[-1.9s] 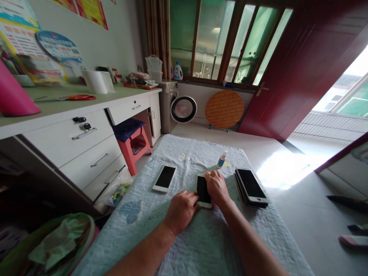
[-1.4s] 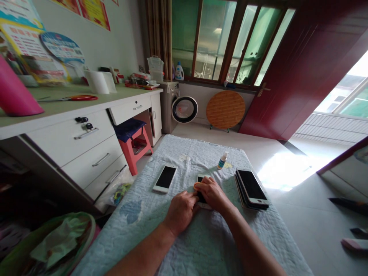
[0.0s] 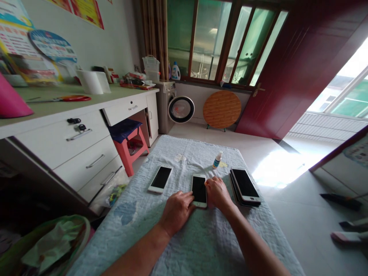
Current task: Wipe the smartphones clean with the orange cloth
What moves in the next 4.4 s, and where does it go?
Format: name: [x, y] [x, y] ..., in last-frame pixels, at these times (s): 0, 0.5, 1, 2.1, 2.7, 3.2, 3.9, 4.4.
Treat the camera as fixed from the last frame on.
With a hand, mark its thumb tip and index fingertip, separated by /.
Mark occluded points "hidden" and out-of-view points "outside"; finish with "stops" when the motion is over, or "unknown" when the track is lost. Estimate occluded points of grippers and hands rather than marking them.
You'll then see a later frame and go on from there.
orange cloth: [206, 184] [206, 202] [203, 184] [195, 200] hidden hidden hidden [199, 205]
left hand: [195, 205]/[196, 200] [194, 205]/[196, 199] [196, 205]/[196, 199] [191, 204]/[197, 196] [189, 204]/[197, 195] [189, 204]/[197, 195] [186, 204]/[197, 195] [192, 207]/[196, 195]
right hand: [207, 183]/[206, 187] [208, 201]/[207, 208] [206, 187]/[202, 186] [197, 202]/[195, 207] [199, 205]/[195, 209] [199, 205]/[195, 209] [209, 206]/[204, 209] [202, 205]/[198, 208]

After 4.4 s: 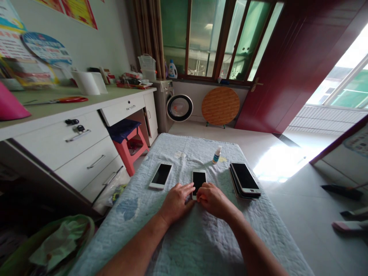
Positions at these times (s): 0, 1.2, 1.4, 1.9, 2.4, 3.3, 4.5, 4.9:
orange cloth: [200, 199] [208, 201] [206, 202] [202, 200] [193, 198] [192, 198] [197, 198] [205, 199]
left hand: [193, 201]/[197, 190] [194, 199]/[196, 189] [195, 199]/[196, 189] [190, 194]/[197, 190] stops
right hand: [203, 199]/[198, 201] [210, 204]/[208, 208] [206, 206]/[203, 206] [204, 200]/[202, 200] [194, 199]/[193, 199] [193, 198]/[192, 199] [196, 198]/[197, 198] [205, 198]/[206, 200]

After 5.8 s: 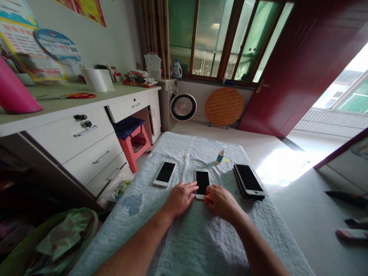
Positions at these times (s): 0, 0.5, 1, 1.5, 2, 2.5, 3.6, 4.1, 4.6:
orange cloth: [208, 199] [200, 198] [206, 198] [205, 197] [205, 197] [212, 191] [200, 191] [203, 184] [202, 186]
left hand: [194, 195]/[200, 189] [196, 195]/[201, 189] [194, 194]/[200, 188] [195, 194]/[200, 188] [195, 194]/[200, 188] [194, 196]/[200, 189] [201, 196]/[199, 194] [202, 198]/[203, 193] [198, 195]/[201, 190]
right hand: [209, 198]/[209, 200] [199, 197]/[200, 198] [207, 198]/[207, 199] [206, 198]/[205, 199] [206, 198]/[205, 199] [210, 192]/[210, 189] [201, 192]/[197, 194] [207, 188]/[202, 187] [207, 190]/[201, 189]

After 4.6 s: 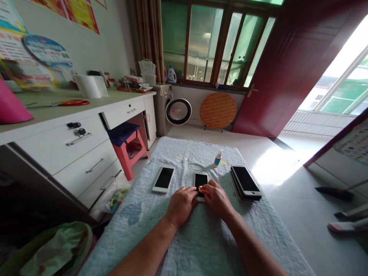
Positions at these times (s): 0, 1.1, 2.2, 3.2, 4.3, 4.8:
orange cloth: [202, 190] [200, 188] [202, 182] [202, 180] hidden [210, 197]
left hand: [198, 199]/[201, 194] [199, 198]/[202, 194] [198, 199]/[200, 205] [199, 201]/[201, 203] [199, 200]/[199, 207] [200, 198]/[199, 206]
right hand: [207, 194]/[201, 193] [204, 189]/[199, 191] [206, 184]/[200, 183] [195, 198]/[193, 198] [211, 175]/[210, 179] [211, 197]/[209, 199]

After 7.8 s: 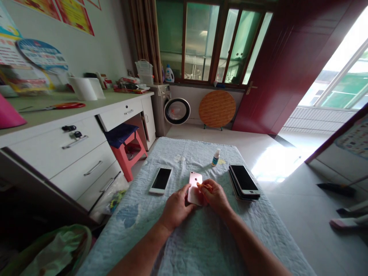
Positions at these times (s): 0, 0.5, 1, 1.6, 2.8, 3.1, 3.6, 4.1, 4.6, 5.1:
orange cloth: [202, 187] [196, 194] [198, 190] [198, 180] hidden hidden [200, 177] [191, 179] [196, 178] [194, 177]
right hand: [199, 186]/[201, 188] [196, 195]/[193, 198] [201, 193]/[197, 196] [200, 181]/[198, 186] [191, 176]/[191, 181] [191, 175]/[189, 176] [201, 174]/[199, 177] [194, 180]/[189, 178] [197, 178]/[194, 179] [196, 178]/[193, 179]

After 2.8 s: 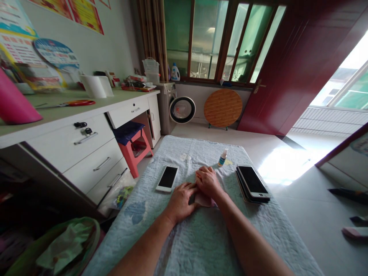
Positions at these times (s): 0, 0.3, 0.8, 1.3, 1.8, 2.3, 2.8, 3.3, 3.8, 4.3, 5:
orange cloth: hidden hidden [206, 176] [197, 178] [202, 177] [200, 177] [202, 175] [204, 174] [206, 178] [200, 173] [199, 174]
right hand: [198, 176]/[197, 180] [198, 174]/[195, 175] [207, 174]/[205, 177] [201, 179]/[195, 178] [204, 177]/[200, 179] [202, 177]/[199, 178] [199, 173]/[197, 174] [205, 172]/[203, 175] [207, 174]/[204, 176] [201, 173]/[198, 176] [200, 173]/[196, 175]

